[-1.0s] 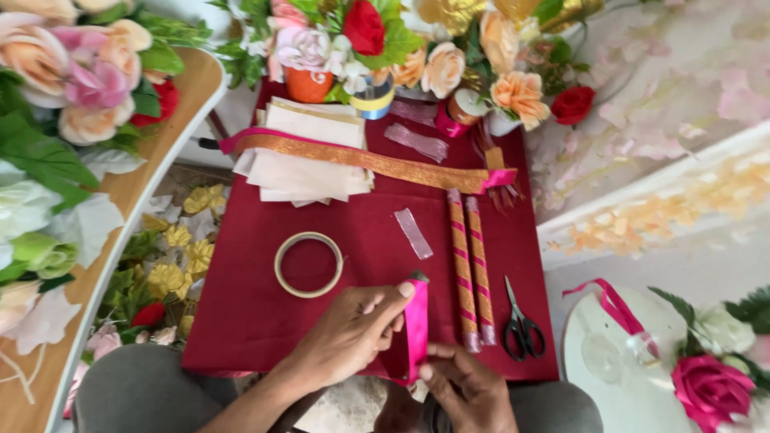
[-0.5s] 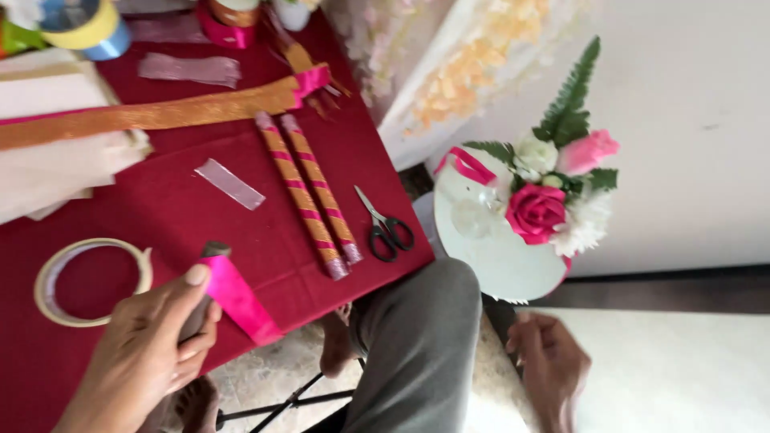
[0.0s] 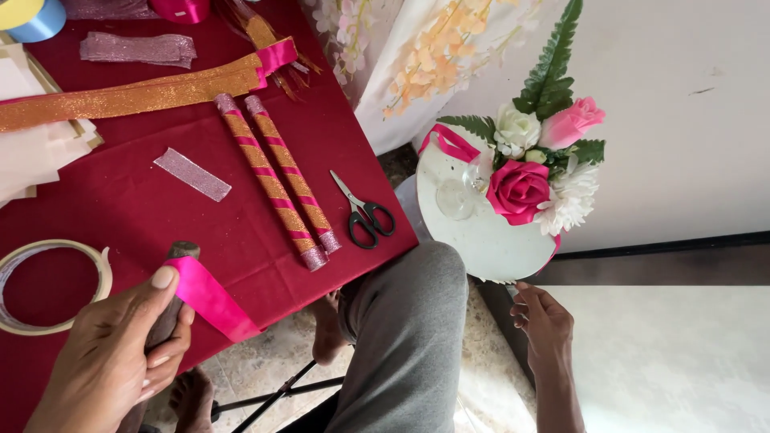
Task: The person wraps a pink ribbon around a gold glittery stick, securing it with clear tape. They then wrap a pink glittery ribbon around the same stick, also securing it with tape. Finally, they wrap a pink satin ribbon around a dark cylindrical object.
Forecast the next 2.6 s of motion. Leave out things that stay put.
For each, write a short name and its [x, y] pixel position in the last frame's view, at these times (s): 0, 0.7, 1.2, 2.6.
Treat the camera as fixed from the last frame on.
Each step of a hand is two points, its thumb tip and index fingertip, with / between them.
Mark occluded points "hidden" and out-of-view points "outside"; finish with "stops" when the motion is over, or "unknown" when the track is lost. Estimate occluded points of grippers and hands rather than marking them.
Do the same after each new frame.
dark cylindrical stick: [165, 315] [188, 304] [171, 284] [160, 295]
pink satin ribbon: [214, 301] [222, 294] [199, 302] [179, 311]
left hand: [166, 285]/[186, 331] [194, 276]/[205, 324] [178, 274]/[186, 331] [177, 269]/[186, 324]

